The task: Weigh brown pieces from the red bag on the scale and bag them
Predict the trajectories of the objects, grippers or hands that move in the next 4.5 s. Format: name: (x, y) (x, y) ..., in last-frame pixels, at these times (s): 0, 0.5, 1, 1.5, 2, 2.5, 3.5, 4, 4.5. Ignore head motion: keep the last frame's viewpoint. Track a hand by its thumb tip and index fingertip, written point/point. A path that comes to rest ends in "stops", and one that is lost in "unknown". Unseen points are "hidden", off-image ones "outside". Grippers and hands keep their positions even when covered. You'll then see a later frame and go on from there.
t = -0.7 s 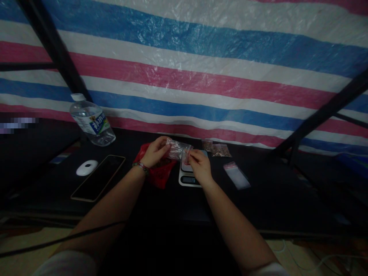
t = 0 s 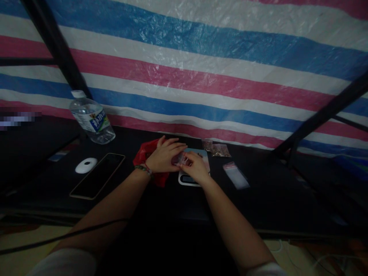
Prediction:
small clear zip bag: (179, 159) (178, 158) (179, 154) (183, 156) (170, 145) (138, 144) hidden hidden (133, 168)
handful of brown pieces: (200, 156) (199, 155) (198, 154) (196, 154) (193, 152) (169, 157) (155, 161) stops
left hand: (181, 168)/(187, 149) (182, 167)/(183, 149) (185, 163)/(183, 149) (188, 165)/(185, 152) (175, 146)/(175, 142) (147, 146)/(144, 144) unknown
right hand: (179, 164)/(179, 155) (188, 156)/(185, 151) (196, 159)/(194, 151) (189, 159)/(190, 149) (190, 158)/(190, 145) (172, 162)/(165, 155) (158, 165)/(155, 167) (159, 165)/(158, 168) (157, 166)/(153, 164)

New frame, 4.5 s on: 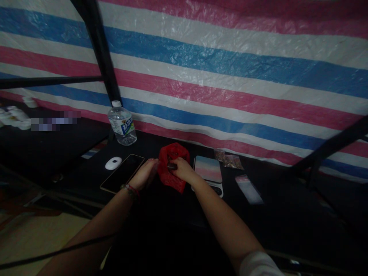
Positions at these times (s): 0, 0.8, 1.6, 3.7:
handful of brown pieces: (172, 166) (178, 161) (175, 162) (179, 157)
right hand: (172, 170)/(168, 168) (177, 167)/(174, 162) (172, 168)/(169, 160) (178, 163)/(178, 154)

